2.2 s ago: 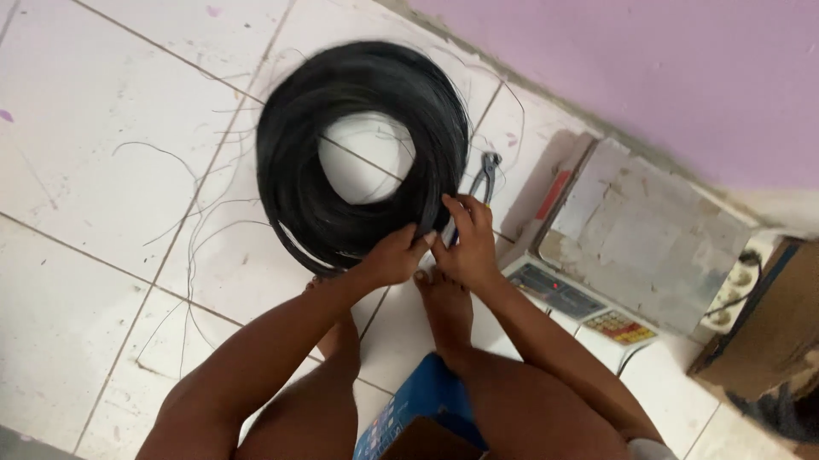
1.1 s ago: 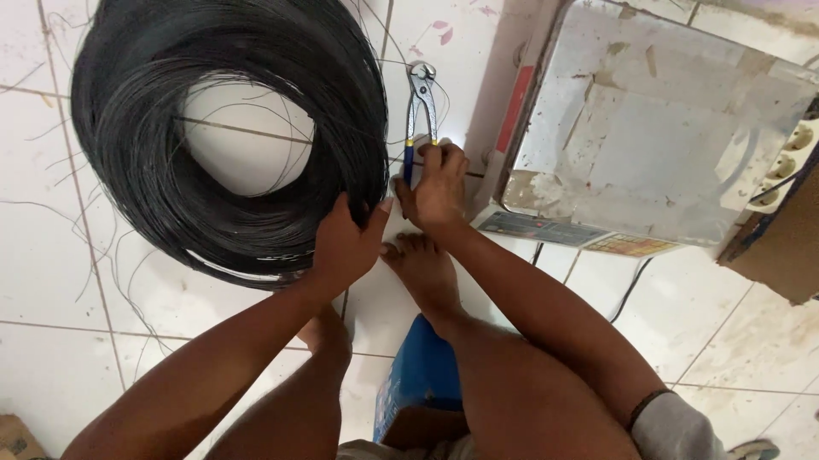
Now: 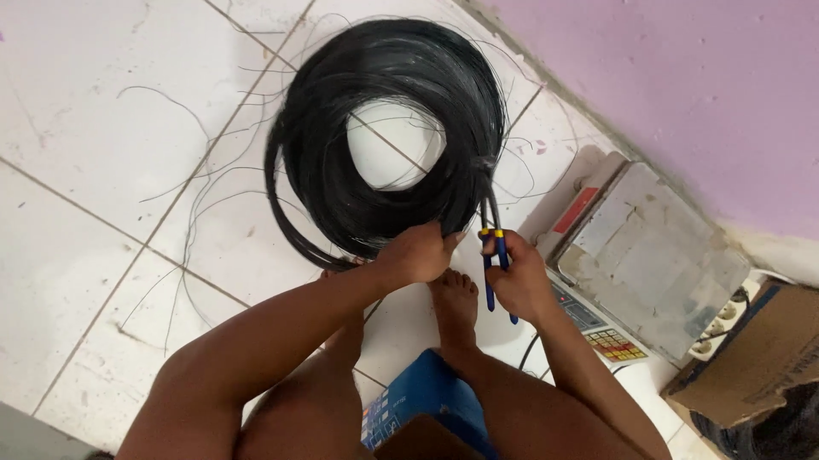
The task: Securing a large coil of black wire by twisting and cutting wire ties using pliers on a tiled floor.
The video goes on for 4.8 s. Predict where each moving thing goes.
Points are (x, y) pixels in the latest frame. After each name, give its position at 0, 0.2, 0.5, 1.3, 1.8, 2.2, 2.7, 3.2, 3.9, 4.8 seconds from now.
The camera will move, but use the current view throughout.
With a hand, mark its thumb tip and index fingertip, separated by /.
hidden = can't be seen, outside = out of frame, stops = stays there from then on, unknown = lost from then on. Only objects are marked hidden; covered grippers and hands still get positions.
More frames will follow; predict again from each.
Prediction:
blue-handled pliers: (494, 233) (492, 226) (492, 217) (496, 220) (478, 172) (487, 170) (487, 170) (487, 170) (487, 170) (512, 196)
small loop bundle of black wire: (369, 172) (359, 164) (351, 151) (354, 158) (370, 155) (392, 157) (447, 97) (443, 105) (403, 137) (401, 135)
left hand: (459, 232)/(445, 246) (446, 232)/(431, 244) (434, 221)/(421, 230) (441, 242)/(417, 237) (440, 240)/(418, 227) (443, 257)/(422, 244) (427, 227)/(416, 220) (430, 232)/(420, 225) (437, 240)/(418, 225) (444, 232)/(422, 224)
right hand: (495, 271)/(487, 254) (489, 268)/(480, 231) (496, 252)/(483, 223) (504, 243)/(496, 239) (451, 208)/(477, 174) (464, 166)/(474, 167) (509, 184)/(534, 167) (506, 185)/(525, 172) (481, 192)/(487, 183) (481, 233)/(503, 209)

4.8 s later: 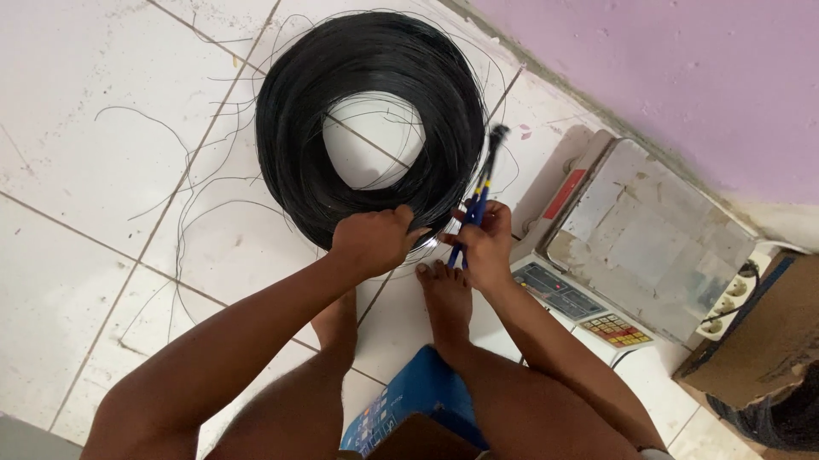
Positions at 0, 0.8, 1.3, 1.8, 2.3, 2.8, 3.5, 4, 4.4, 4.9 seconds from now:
blue-handled pliers: (480, 194) (489, 192) (481, 199) (474, 204) (472, 197) (433, 205) (458, 205) (461, 190) (375, 183) (363, 195)
small loop bundle of black wire: (369, 141) (362, 144) (362, 143) (368, 140) (364, 142) (367, 138) (386, 136) (381, 138) (375, 143) (376, 146)
left hand: (419, 234)/(398, 227) (429, 230)/(405, 228) (431, 226)/(410, 228) (433, 262)/(410, 223) (428, 234)/(407, 234) (427, 238)/(406, 242) (340, 224)/(329, 239) (375, 229)/(368, 245) (400, 234)/(397, 243) (407, 233)/(405, 250)
right hand: (458, 233)/(479, 207) (479, 261)/(504, 196) (485, 242)/(518, 201) (467, 251)/(476, 187) (462, 227)/(472, 183) (445, 225)/(435, 186) (471, 219)/(465, 187) (478, 202)/(463, 171) (369, 210)/(384, 176) (356, 230)/(369, 206)

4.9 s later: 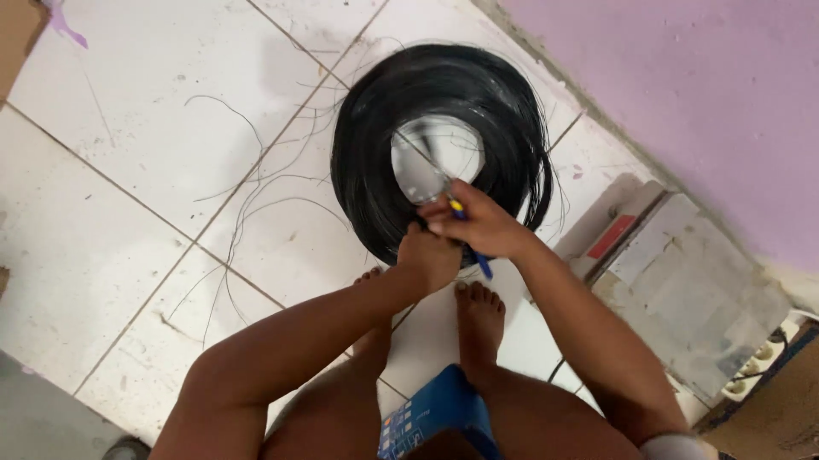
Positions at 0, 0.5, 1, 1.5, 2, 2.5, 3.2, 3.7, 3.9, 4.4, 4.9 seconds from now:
blue-handled pliers: (454, 203) (487, 241) (483, 238) (482, 208) (574, 209) (598, 244) (580, 250) (442, 256) (410, 236) (422, 234) (469, 198)
small loop bundle of black wire: (442, 160) (449, 163) (444, 160) (466, 156) (527, 181) (519, 211) (527, 202) (472, 188) (463, 197) (457, 185) (435, 179)
left hand: (450, 246)/(445, 262) (389, 228)/(403, 164) (382, 140)/(383, 162) (435, 166)/(427, 168) (501, 236)/(492, 207) (510, 334)/(525, 258) (473, 207)/(444, 181) (426, 169)/(416, 184) (398, 154)/(413, 171) (385, 158)/(380, 149) (403, 188)/(368, 169)
right hand: (422, 235)/(434, 215) (468, 269)/(474, 249) (462, 258)/(470, 248) (454, 221)/(459, 197) (521, 197)/(531, 174) (536, 260)/(564, 203) (516, 265)/(547, 198) (422, 260)/(457, 214) (385, 243)/(420, 199) (387, 254)/(420, 209) (460, 204)/(462, 173)

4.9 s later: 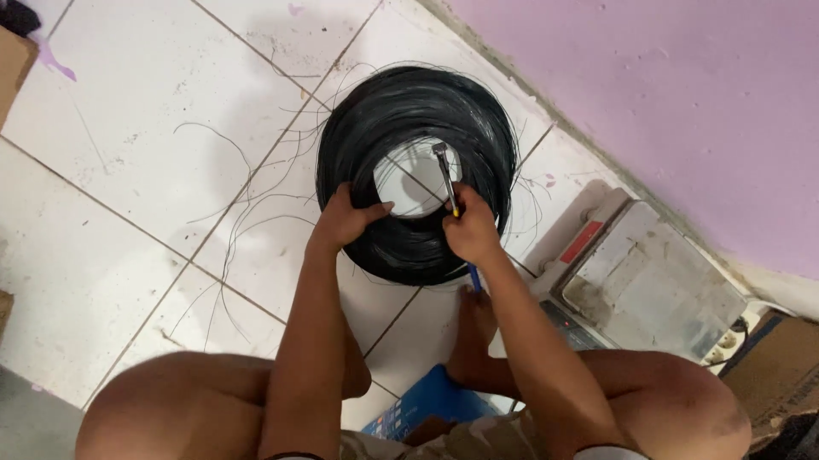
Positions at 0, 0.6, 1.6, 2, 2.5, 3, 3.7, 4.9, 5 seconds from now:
blue-handled pliers: (456, 211) (405, 178) (390, 174) (391, 174) (402, 170) (469, 235) (506, 284) (506, 268) (506, 268)
left hand: (392, 205)/(359, 187) (367, 146)/(363, 144) (377, 134)/(374, 136) (381, 135)/(376, 137) (371, 134)/(369, 137) (436, 241)/(436, 217) (478, 274)/(490, 254) (394, 262)/(398, 245) (391, 251)/(390, 248)
right hand: (448, 217)/(448, 187) (413, 198)/(405, 183) (395, 196)/(389, 187) (396, 197)/(396, 195) (408, 195)/(400, 169) (462, 238)/(465, 216) (481, 270)/(504, 256) (402, 269)/(401, 240) (397, 272)/(398, 236)

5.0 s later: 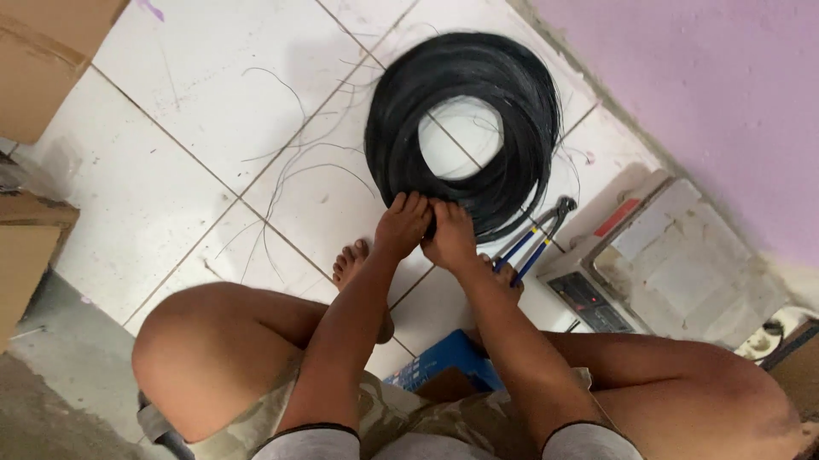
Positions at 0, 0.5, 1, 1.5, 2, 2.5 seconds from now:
small loop bundle of black wire: (471, 160) (462, 156) (464, 152) (436, 135) (490, 125) (475, 148)
left hand: (423, 215)/(422, 211) (412, 220)/(427, 182) (455, 185)/(423, 170) (438, 146)/(438, 163) (463, 197)/(454, 193) (440, 185)/(424, 182)
right hand: (427, 236)/(431, 201) (427, 227)/(434, 204) (442, 227)/(453, 214) (427, 239)/(420, 219) (477, 201)/(502, 112) (524, 143)/(557, 100)

